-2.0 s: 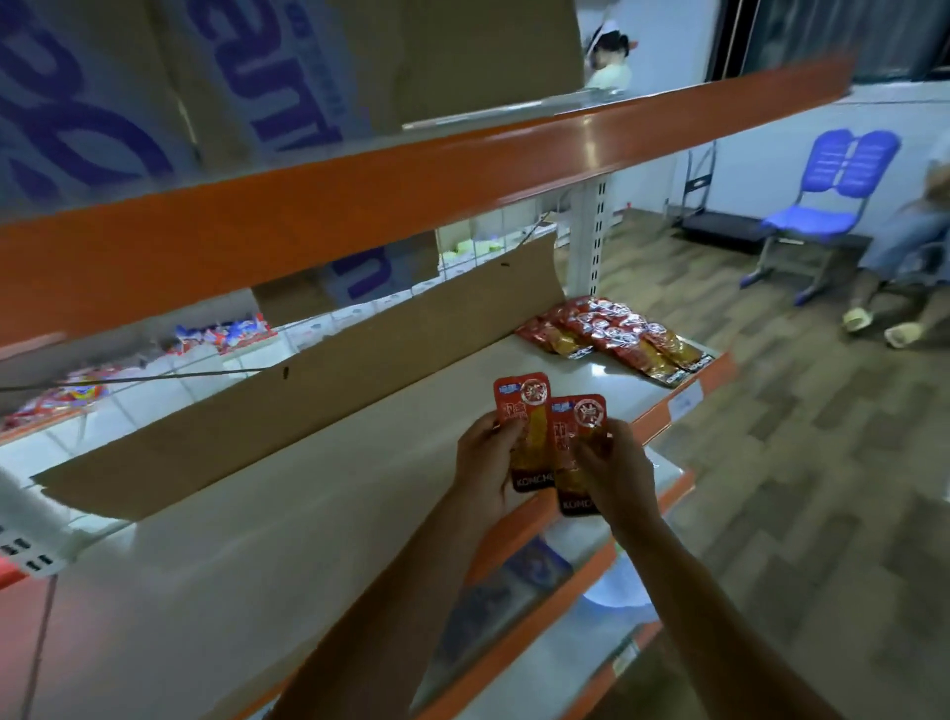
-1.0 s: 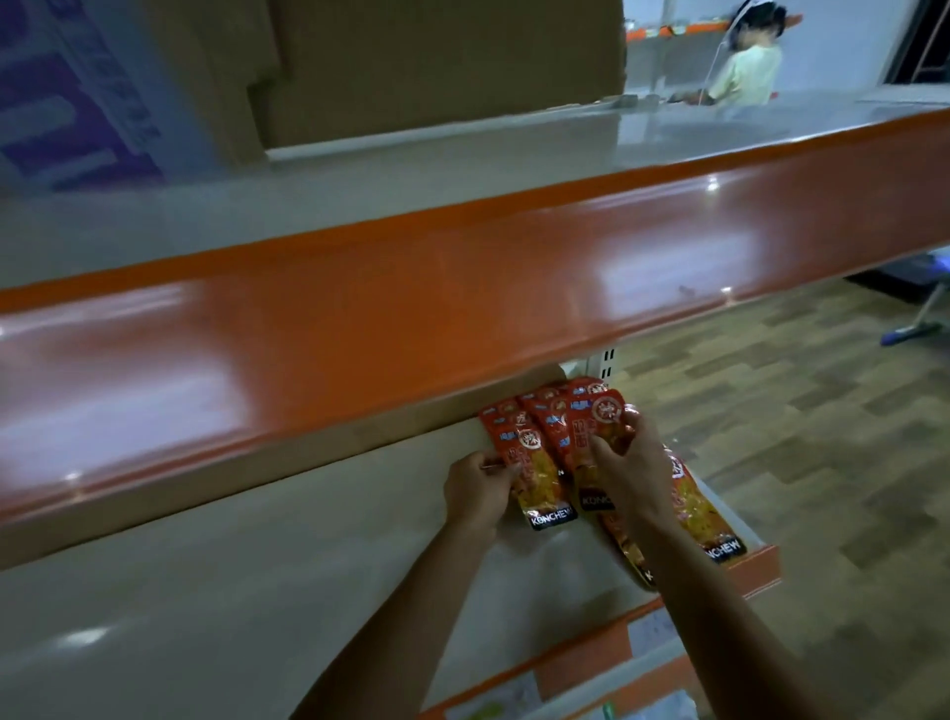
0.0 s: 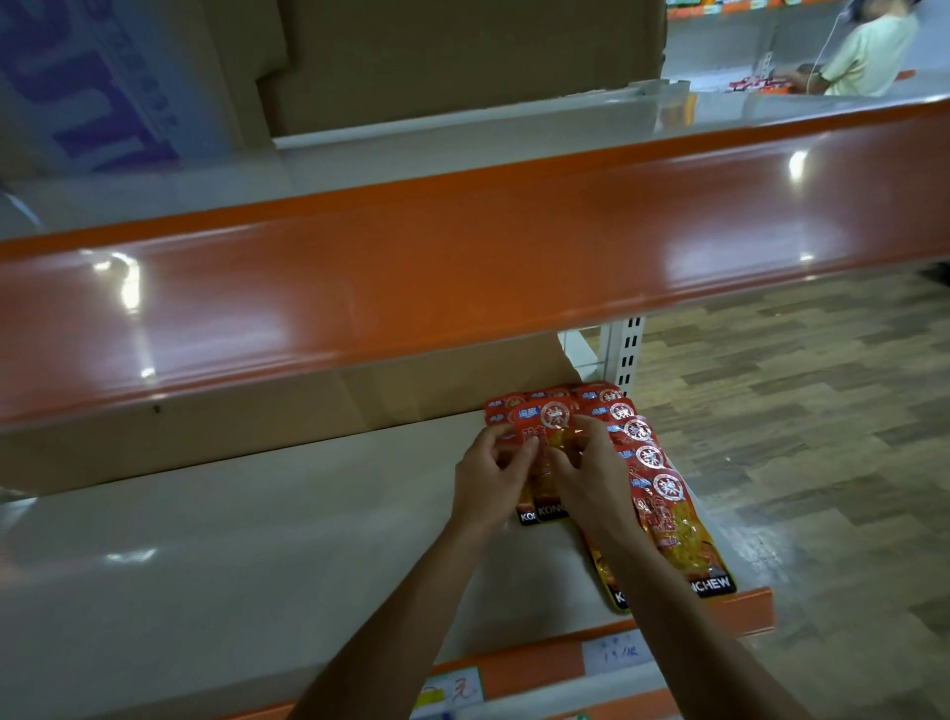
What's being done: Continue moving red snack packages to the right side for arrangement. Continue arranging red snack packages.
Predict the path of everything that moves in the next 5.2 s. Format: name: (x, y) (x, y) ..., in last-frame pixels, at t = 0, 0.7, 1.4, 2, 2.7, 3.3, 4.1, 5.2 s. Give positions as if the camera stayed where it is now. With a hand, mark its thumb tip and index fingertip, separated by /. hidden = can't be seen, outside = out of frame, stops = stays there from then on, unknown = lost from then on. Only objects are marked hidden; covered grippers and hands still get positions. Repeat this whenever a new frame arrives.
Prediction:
red snack packet: (543, 460) (536, 500) (537, 492) stops
left hand: (533, 436)/(519, 424) (528, 485)/(504, 470) (434, 486)/(420, 472) (22, 637)/(15, 599) outside outside outside outside
right hand: (552, 446)/(568, 414) (565, 467)/(567, 443) (463, 501)/(462, 467) (62, 639)/(87, 584) outside outside outside outside

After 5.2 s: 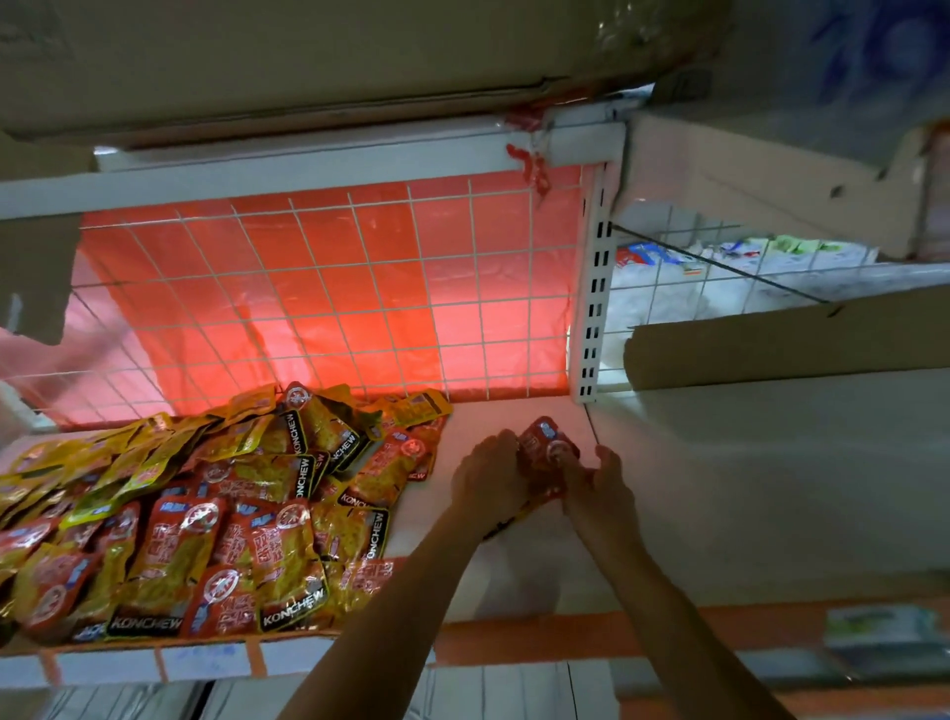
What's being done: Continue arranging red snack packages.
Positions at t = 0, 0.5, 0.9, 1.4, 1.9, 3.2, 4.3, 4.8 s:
red snack packet: (531, 465) (723, 462) outside outside outside outside hidden hidden
red snack packet: (552, 469) (753, 492) outside outside outside outside outside outside
left hand: (541, 471)/(512, 446) (734, 465)/(732, 454) outside outside outside outside outside outside
right hand: (565, 450)/(588, 445) (747, 491)/(746, 479) outside outside outside outside outside outside

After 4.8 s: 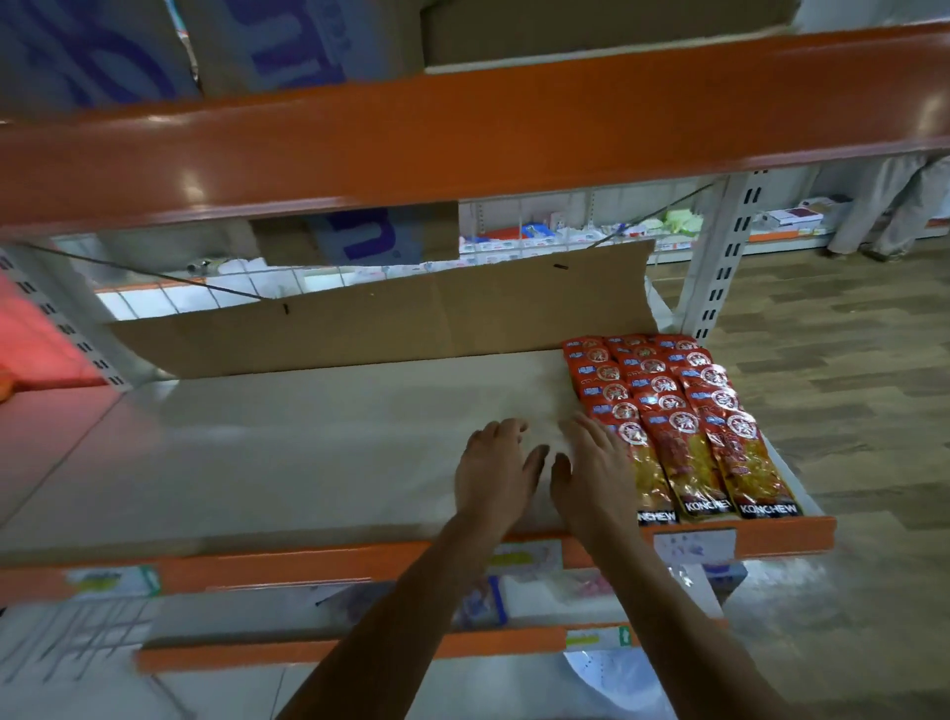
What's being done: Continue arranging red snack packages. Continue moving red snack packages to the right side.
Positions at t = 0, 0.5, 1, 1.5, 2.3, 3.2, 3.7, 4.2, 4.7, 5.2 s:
red snack packet: hidden hidden hidden hidden outside (3, 453) (243, 471) (383, 437) (483, 408) (543, 380)
red snack packet: hidden outside outside outside outside outside (249, 525) (413, 481) (526, 429) (607, 372)
left hand: (542, 437)/(522, 412) (206, 504)/(199, 469) outside outside outside outside (234, 476)/(240, 454) (381, 446)/(397, 415) (480, 428)/(490, 390) (550, 395)/(545, 364)
right hand: (559, 451)/(564, 412) (230, 514)/(239, 471) outside outside outside (15, 446)/(62, 444) (270, 522)/(269, 499) (431, 471)/(451, 445) (539, 418)/(570, 402) (610, 368)/(631, 348)

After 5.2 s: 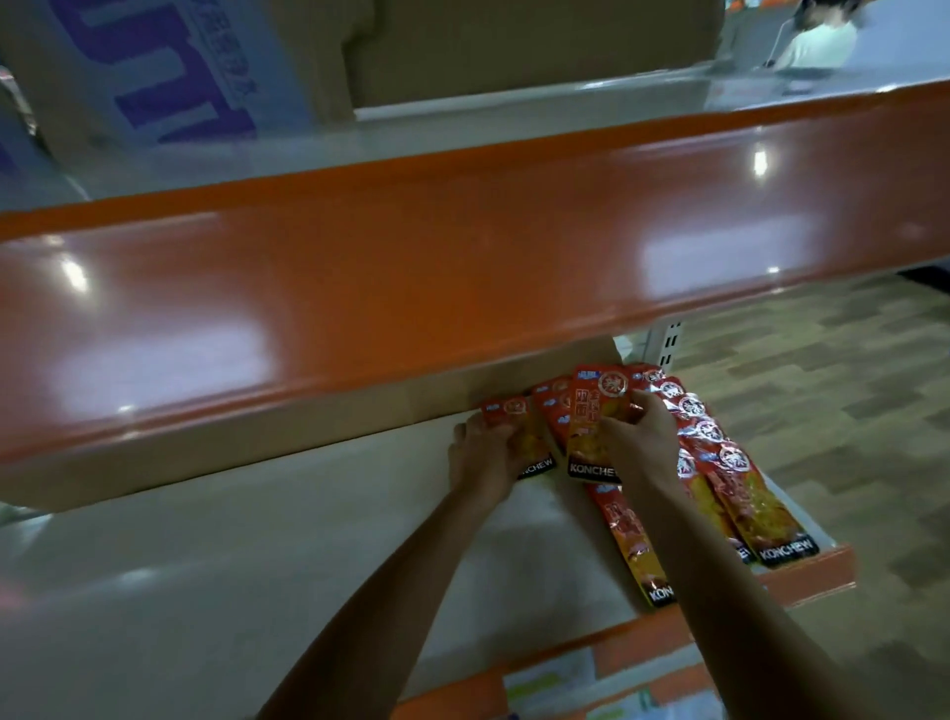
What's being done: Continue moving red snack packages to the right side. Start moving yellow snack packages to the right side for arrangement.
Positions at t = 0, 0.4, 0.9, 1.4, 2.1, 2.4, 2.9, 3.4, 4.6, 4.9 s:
red snack packet: (597, 425) (591, 417) (546, 425) (534, 443) (526, 444) (535, 441) stops
left hand: (533, 453)/(520, 418) (542, 441)/(532, 405) (543, 424)/(530, 393) (536, 441)/(512, 416) (508, 436)/(489, 421) (397, 482)/(382, 460) (4, 699)/outside outside outside outside
right hand: (598, 419)/(614, 392) (599, 407)/(618, 378) (568, 412)/(565, 386) (570, 436)/(561, 406) (530, 443)/(528, 418) (417, 491)/(408, 453) outside/(26, 662) outside outside outside

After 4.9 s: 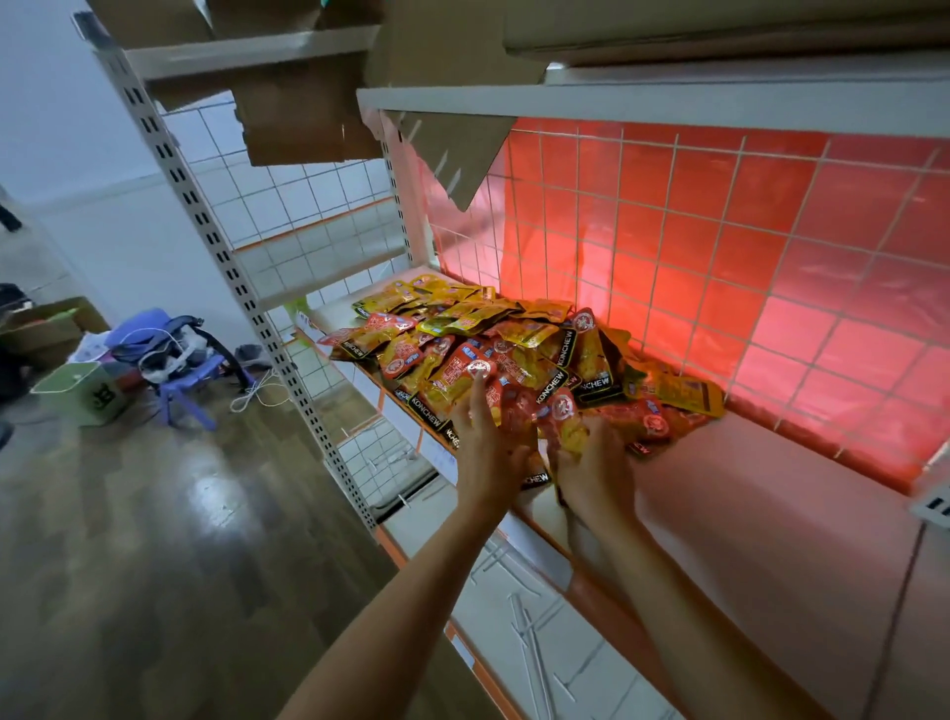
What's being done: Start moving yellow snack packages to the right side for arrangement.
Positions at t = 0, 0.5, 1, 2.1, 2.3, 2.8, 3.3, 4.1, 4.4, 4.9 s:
red snack packet: (518, 441) (614, 485) outside hidden hidden hidden hidden hidden hidden hidden
red snack packet: (566, 430) (687, 506) outside hidden hidden hidden hidden hidden hidden hidden
left hand: (524, 449)/(483, 375) (606, 481)/(601, 476) outside/(946, 668) unknown
right hand: (561, 447)/(582, 422) (692, 509)/(710, 491) outside unknown

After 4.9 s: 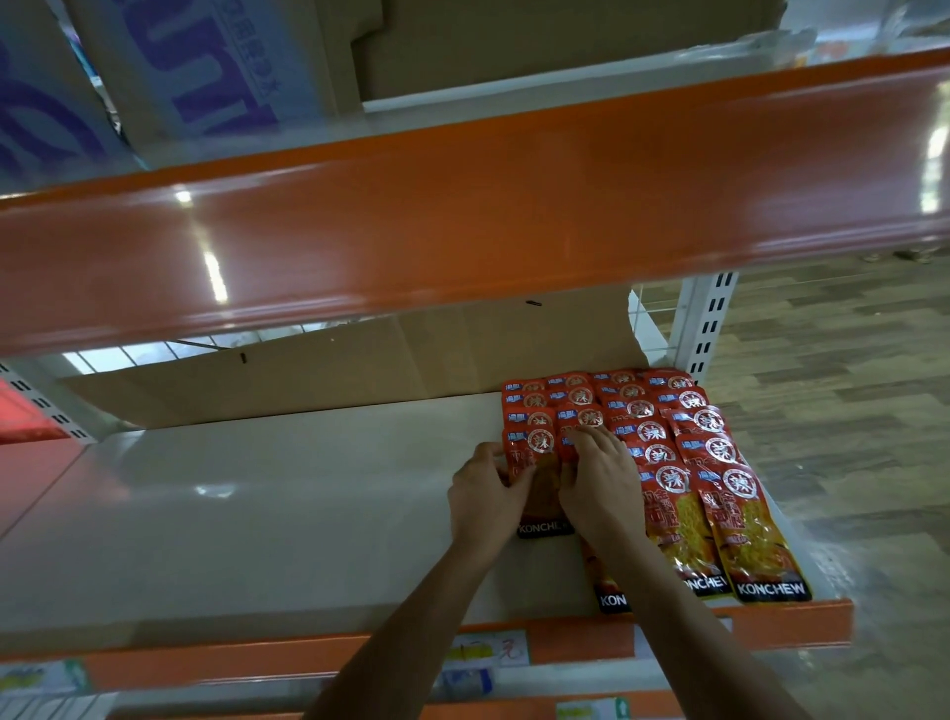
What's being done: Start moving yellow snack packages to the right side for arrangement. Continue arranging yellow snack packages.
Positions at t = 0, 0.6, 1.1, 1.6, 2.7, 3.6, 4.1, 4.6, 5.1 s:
red snack packet: (539, 481) (525, 487) (509, 495) hidden hidden hidden hidden hidden hidden
red snack packet: hidden hidden hidden hidden outside outside outside outside (34, 480)
left hand: (536, 459)/(505, 441) (508, 457)/(487, 438) (275, 508)/(264, 478) outside outside outside outside outside (24, 476)/(42, 462)
right hand: (563, 455)/(570, 424) (530, 461)/(536, 429) (295, 524)/(297, 481) (3, 608)/(12, 566) outside outside outside outside (95, 458)/(101, 457)

